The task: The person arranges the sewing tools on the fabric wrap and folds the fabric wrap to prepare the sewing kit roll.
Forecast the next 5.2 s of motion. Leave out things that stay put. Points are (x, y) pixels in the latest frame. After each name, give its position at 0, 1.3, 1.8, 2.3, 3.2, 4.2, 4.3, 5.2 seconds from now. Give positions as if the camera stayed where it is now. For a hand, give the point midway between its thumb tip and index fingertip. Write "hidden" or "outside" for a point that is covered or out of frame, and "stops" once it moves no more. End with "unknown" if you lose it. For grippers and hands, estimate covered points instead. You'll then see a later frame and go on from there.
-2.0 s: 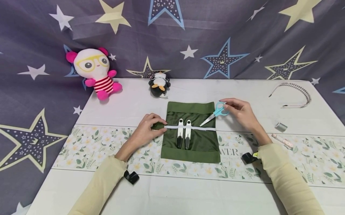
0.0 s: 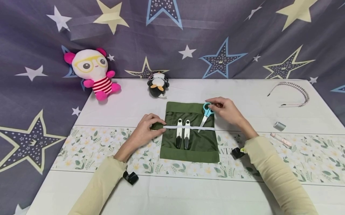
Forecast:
turquoise-handled scissors: (205, 117) (200, 123) (199, 125) stops
right hand: (204, 104) (194, 110) (192, 113) (192, 114) (192, 115) (223, 109) (229, 108) (273, 114)

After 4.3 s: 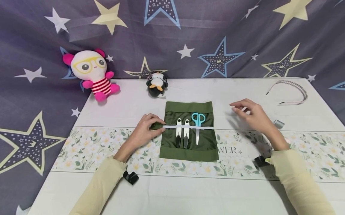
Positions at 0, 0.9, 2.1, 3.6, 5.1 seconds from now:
small pale pink stick-shaped case: (287, 142) (287, 142) (279, 137) (271, 130) (229, 112)
right hand: (228, 107) (272, 112) (281, 137) (275, 129) (233, 109)

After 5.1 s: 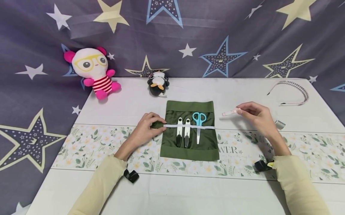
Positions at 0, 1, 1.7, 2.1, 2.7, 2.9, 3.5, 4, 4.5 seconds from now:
small pale pink stick-shaped case: (231, 112) (211, 107) (198, 105) (190, 107) (179, 115) (177, 116) (172, 118) stops
right hand: (234, 110) (213, 104) (200, 101) (192, 102) (179, 109) (177, 110) (171, 112) (168, 111) (166, 112)

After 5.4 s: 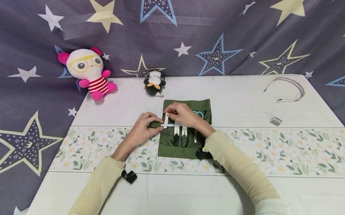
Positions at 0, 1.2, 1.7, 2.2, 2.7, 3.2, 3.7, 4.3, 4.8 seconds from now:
left hand: (160, 125) (160, 126) (160, 125) (160, 124) (165, 122) (181, 124) (195, 125) (200, 126) (202, 126)
right hand: (162, 114) (161, 120) (161, 119) (174, 112) (202, 108) (233, 110) (260, 112) (277, 118) (276, 121)

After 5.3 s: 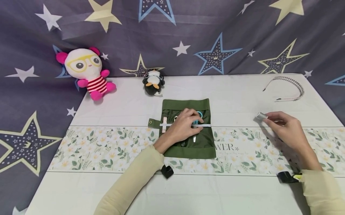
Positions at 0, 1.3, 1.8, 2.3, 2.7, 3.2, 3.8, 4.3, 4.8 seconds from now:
grey thread spool: (262, 118) (217, 115) (208, 117) (205, 120) (205, 120) (205, 121) stops
right hand: (261, 118) (216, 115) (207, 115) (204, 116) (202, 116) stops

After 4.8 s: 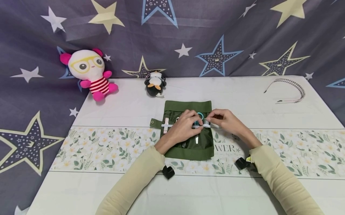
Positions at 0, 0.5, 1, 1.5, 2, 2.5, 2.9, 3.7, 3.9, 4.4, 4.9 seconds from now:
left hand: (198, 127) (198, 127) (198, 128) (198, 128) (198, 128) (198, 128) (198, 128) (186, 126) (177, 127) (157, 138) (152, 147)
right hand: (203, 120) (204, 120) (204, 121) (204, 122) (204, 123) (203, 124) (203, 123) (206, 114) (209, 111) (211, 104) (210, 104)

